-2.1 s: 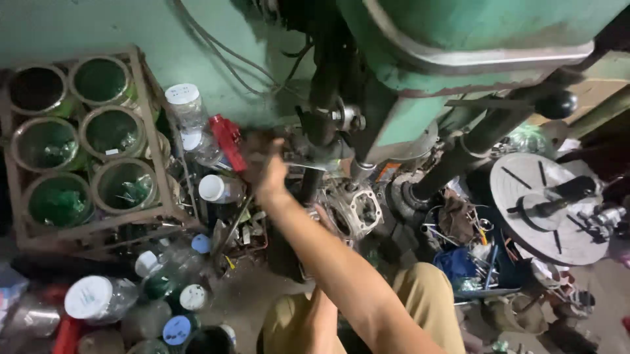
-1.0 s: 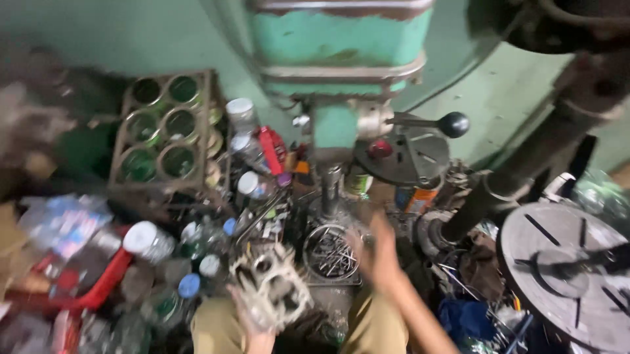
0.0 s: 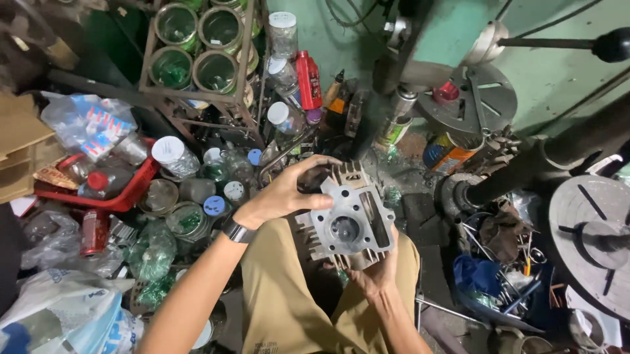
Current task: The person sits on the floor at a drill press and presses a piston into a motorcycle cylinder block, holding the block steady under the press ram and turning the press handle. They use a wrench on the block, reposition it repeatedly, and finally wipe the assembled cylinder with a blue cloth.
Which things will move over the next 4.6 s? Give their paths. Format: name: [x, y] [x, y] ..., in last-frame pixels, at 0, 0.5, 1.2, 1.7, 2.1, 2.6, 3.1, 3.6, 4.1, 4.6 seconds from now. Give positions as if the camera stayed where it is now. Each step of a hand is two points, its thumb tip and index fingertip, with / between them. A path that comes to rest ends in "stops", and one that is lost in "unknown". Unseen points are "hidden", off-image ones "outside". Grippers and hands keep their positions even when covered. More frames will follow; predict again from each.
finned aluminium motorcycle cylinder head: [346, 218] [328, 207] [316, 231] [330, 210] [333, 215] [333, 217] [337, 223] [340, 206] [353, 219] [335, 224]
left hand: [331, 204]/[340, 167] [305, 201]/[308, 189] [295, 227]/[295, 225] [308, 211]/[307, 207] [313, 214]/[307, 201] [315, 218]/[310, 201] [316, 219]/[312, 203] [342, 220]/[322, 200] [354, 233]/[336, 211] [322, 224]/[314, 214]
right hand: [391, 221]/[352, 213] [382, 212]/[370, 213] [483, 140]/[490, 134] [443, 152]/[469, 134] [370, 220]/[361, 204] [372, 221]/[357, 205] [378, 224]/[358, 209] [356, 225]/[356, 217] [358, 236]/[357, 235] [453, 146]/[461, 144]

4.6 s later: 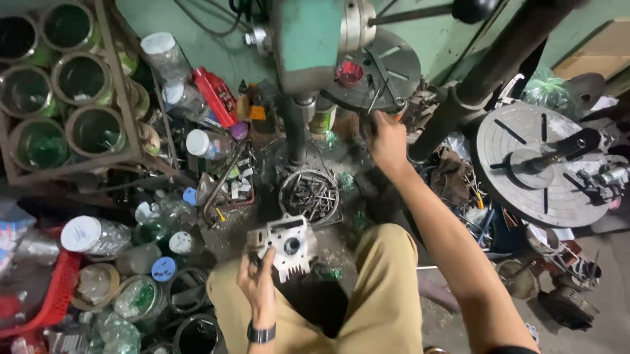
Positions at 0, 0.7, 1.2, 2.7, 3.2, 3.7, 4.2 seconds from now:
finned aluminium motorcycle cylinder head: [285, 246] [295, 249] [302, 228] [240, 243] [225, 255] [237, 259] [244, 255]
blue cloth: [475, 218] [475, 218] [475, 218] [372, 239] [268, 292] [284, 271] [294, 262]
left hand: [270, 252]/[260, 245] [273, 236]/[266, 212] [277, 227]/[288, 217] [208, 267]/[200, 242] [234, 287]/[168, 273] [236, 283]/[179, 258] [227, 272]/[199, 246]
right hand: [368, 126]/[374, 122] [321, 232]/[308, 209] [354, 228]/[354, 199] [430, 199]/[405, 186] [257, 306]/[254, 270] [290, 282]/[261, 277] [299, 280]/[259, 272]

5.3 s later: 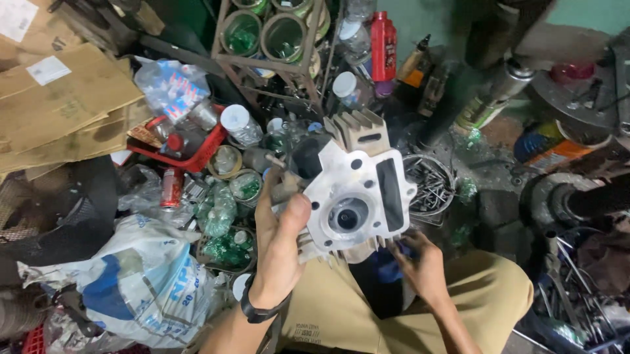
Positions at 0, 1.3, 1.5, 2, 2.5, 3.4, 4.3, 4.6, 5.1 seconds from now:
finned aluminium motorcycle cylinder head: [349, 192] [339, 192] [343, 190] [359, 183] [364, 205] [330, 216] [375, 207] [392, 224] [364, 234]
blue cloth: [390, 262] [405, 245] [395, 236] [389, 273] [419, 243] [419, 239] [375, 275] [433, 189] [437, 201]
left hand: [296, 200]/[288, 160] [334, 238]/[272, 165] [339, 237]/[275, 163] [387, 255]/[277, 161] [382, 300]/[268, 178] [273, 319]/[295, 256] [336, 238]/[351, 216] [365, 207]/[345, 143] [344, 228]/[342, 196]
right hand: [395, 248]/[397, 236] [406, 260]/[387, 232] [387, 258]/[363, 227] [387, 276]/[380, 253] [411, 247]/[403, 243] [409, 239]/[403, 223] [425, 224]/[399, 201] [448, 215]/[429, 205] [428, 192]/[427, 195]

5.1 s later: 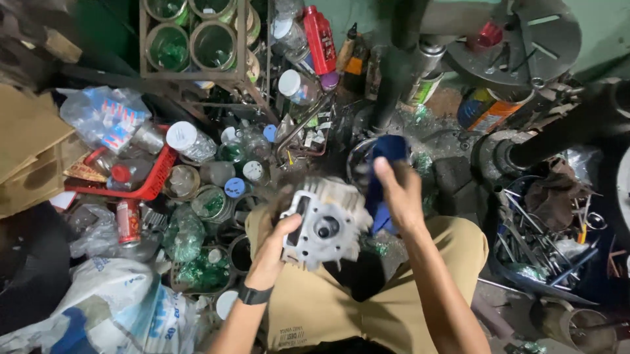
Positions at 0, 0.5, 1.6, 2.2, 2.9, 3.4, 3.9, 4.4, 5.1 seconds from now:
finned aluminium motorcycle cylinder head: [325, 224] [299, 179] [285, 175] [308, 204] [326, 211] [317, 194] [326, 205] [325, 215] [310, 207]
blue cloth: [388, 177] [326, 209] [370, 206] [375, 217] [391, 224] [383, 208] [395, 179] [362, 182] [352, 206]
left hand: [303, 222]/[297, 191] [301, 201]/[245, 174] [303, 209]/[229, 172] [257, 210]/[263, 186] [271, 213]/[295, 201] [292, 225]/[281, 190] [333, 195]/[307, 186] [344, 210]/[312, 198] [322, 198]/[351, 190]
right hand: [377, 170]/[379, 174] [322, 223]/[320, 223] [348, 224]/[322, 192] [378, 223]/[372, 201] [385, 240]/[382, 205] [387, 216]/[393, 180] [399, 166]/[406, 155] [372, 174]/[376, 162] [342, 180]/[352, 183]

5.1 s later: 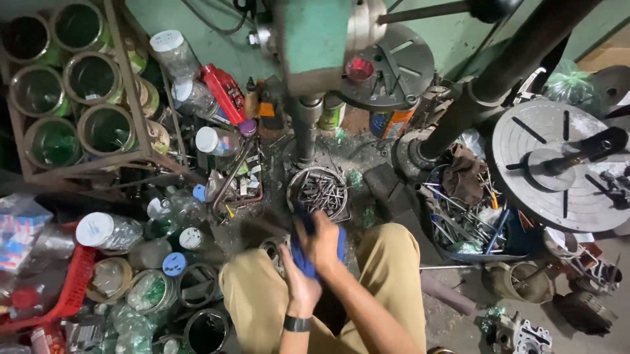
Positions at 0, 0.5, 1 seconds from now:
blue cloth: [313, 244] [324, 213] [310, 244]
left hand: [282, 246]/[307, 227] [260, 265]/[305, 244] [252, 266]/[284, 236]
right hand: [296, 222]/[306, 222] [325, 186]/[327, 190] [300, 219]/[309, 217]

